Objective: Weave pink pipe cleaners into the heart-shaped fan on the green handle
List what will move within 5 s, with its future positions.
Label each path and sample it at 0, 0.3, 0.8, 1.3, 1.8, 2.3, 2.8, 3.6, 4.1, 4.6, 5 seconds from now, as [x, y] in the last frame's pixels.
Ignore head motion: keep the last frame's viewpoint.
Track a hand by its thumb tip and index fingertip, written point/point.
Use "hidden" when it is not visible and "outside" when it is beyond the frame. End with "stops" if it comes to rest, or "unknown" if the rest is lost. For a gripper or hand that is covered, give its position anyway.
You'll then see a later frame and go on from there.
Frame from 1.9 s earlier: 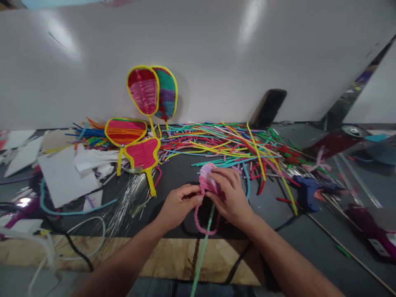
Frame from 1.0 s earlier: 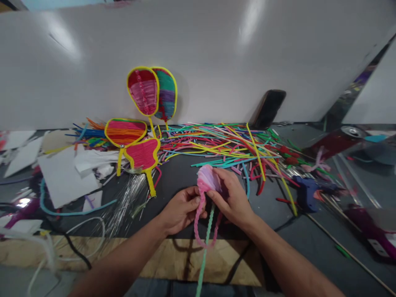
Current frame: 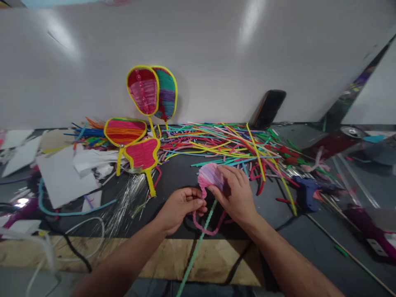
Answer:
left hand: [207, 201]/[202, 197] [206, 200]/[202, 196] [204, 199]/[203, 202] [204, 203]/[201, 207] [201, 200]/[201, 198] [199, 193]/[198, 192] [203, 195]/[203, 191] [204, 197]/[200, 192] [201, 191]/[199, 188] [205, 202]/[204, 203] [198, 192]/[200, 188]
right hand: [211, 186]/[216, 167] [211, 186]/[216, 167] [211, 188]/[214, 169] [207, 191]/[210, 172] [211, 192]/[213, 174] [202, 197]/[194, 193] [202, 198]/[202, 202] [206, 195]/[201, 200] [217, 191]/[209, 179] [219, 177]/[214, 168] [223, 175]/[221, 173]

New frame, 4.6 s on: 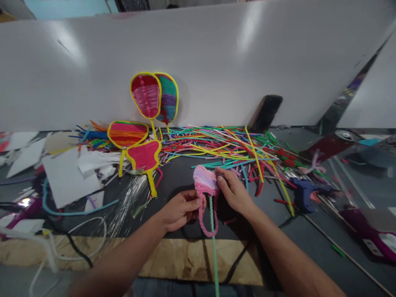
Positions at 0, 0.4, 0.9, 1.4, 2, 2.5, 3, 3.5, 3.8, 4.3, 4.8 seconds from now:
pink heart-shaped pipe cleaner fan with green handle: [207, 185] [210, 187] [213, 190] [216, 186] [214, 191] [215, 191] [212, 190] [212, 191] [213, 193] [205, 202] [201, 201]
left hand: [205, 202]/[204, 203] [199, 192]/[201, 188] [201, 197]/[201, 193] [201, 199]/[203, 197] [206, 206]/[205, 208] [208, 205]/[204, 204] [184, 190]/[187, 188] [202, 242]/[203, 208] [202, 241]/[204, 211] [203, 273]/[207, 236] [212, 293]/[208, 243]
right hand: [219, 178]/[214, 170] [222, 176]/[220, 174] [222, 177]/[222, 174] [227, 173]/[226, 169] [205, 194]/[193, 191] [204, 193]/[195, 191] [229, 176]/[221, 167] [230, 175]/[222, 170] [235, 174]/[226, 167] [230, 209]/[217, 197] [211, 222]/[200, 210]

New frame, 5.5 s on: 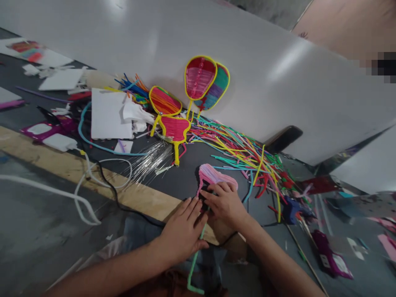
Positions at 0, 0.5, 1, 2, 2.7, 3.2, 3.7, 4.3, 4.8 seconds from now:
left hand: [209, 247]/[206, 214] [208, 246]/[207, 213] [208, 245]/[207, 213] [202, 190]/[204, 189] [205, 193]/[204, 192] [206, 193]/[205, 193] [204, 193]/[205, 193] [191, 196]/[199, 194] [196, 217]/[201, 207]
right hand: [207, 199]/[201, 191] [200, 195]/[196, 194] [200, 196]/[197, 195] [203, 213]/[199, 208] [203, 209]/[201, 211] [201, 211]/[199, 211] [205, 216]/[198, 210] [224, 217]/[217, 210] [238, 216]/[228, 204]

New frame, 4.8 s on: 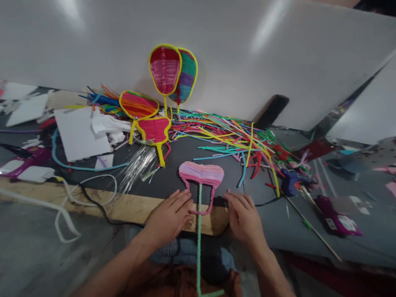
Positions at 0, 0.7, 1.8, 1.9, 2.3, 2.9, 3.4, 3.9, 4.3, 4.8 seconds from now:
pink heart-shaped pipe cleaner fan with green handle: [201, 177] [200, 176] [209, 148] [208, 148] [210, 150] [210, 151] [216, 143] [212, 141] [210, 139] [213, 142]
left hand: [190, 215]/[194, 204] [180, 176]/[180, 160] [201, 158]/[196, 160] [200, 158]/[195, 160] [200, 159]/[197, 161] [195, 152]/[195, 160] [210, 174]/[208, 169] [209, 170]/[205, 173] stops
right hand: [232, 204]/[220, 194] [215, 170]/[214, 162] [231, 150]/[221, 153] [228, 151]/[219, 156] [229, 150]/[226, 158] [228, 151]/[227, 158] [231, 150]/[226, 152] [217, 160]/[214, 159] [219, 157]/[215, 158] [224, 152]/[219, 156]

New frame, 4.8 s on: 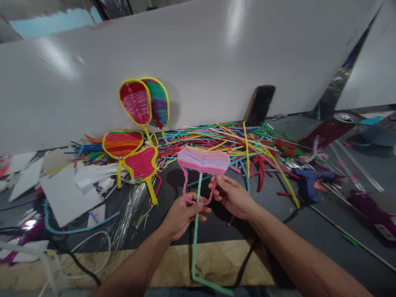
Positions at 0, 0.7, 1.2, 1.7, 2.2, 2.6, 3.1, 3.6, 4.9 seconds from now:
pink heart-shaped pipe cleaner fan with green handle: [202, 165] [205, 166] [191, 159] [194, 159] [196, 159] stops
left hand: [205, 202]/[203, 202] [204, 203]/[200, 199] [199, 196]/[196, 194] [200, 196]/[199, 196] [195, 189]/[197, 194] [195, 190]/[195, 196] [199, 194]/[196, 197] stops
right hand: [216, 176]/[213, 180] [218, 176]/[216, 180] [204, 194]/[204, 196] [203, 194]/[203, 198] [202, 193]/[204, 198] [202, 194]/[204, 198] [202, 194]/[203, 199] [201, 196]/[203, 201] [202, 192]/[201, 199]

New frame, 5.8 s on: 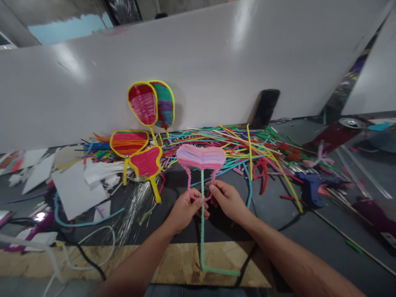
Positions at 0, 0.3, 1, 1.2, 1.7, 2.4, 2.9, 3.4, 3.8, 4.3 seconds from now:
pink heart-shaped pipe cleaner fan with green handle: [202, 162] [202, 162] [208, 161] [204, 160] [202, 159] [239, 190] [210, 173] [204, 175] stops
left hand: [206, 197]/[201, 200] [203, 196]/[198, 199] [205, 196]/[199, 197] [203, 194]/[197, 195] [203, 194]/[197, 195] [204, 211]/[209, 220] [194, 194]/[199, 180] [195, 190]/[195, 180] [192, 189]/[190, 179] [191, 194]/[192, 188]
right hand: [209, 186]/[205, 187] [216, 179]/[214, 179] [217, 179]/[218, 176] [218, 179]/[220, 176] [219, 177]/[217, 174] [233, 174]/[224, 174] [222, 176]/[224, 180] [217, 181]/[217, 184] [210, 192]/[209, 187] [214, 187]/[210, 187]

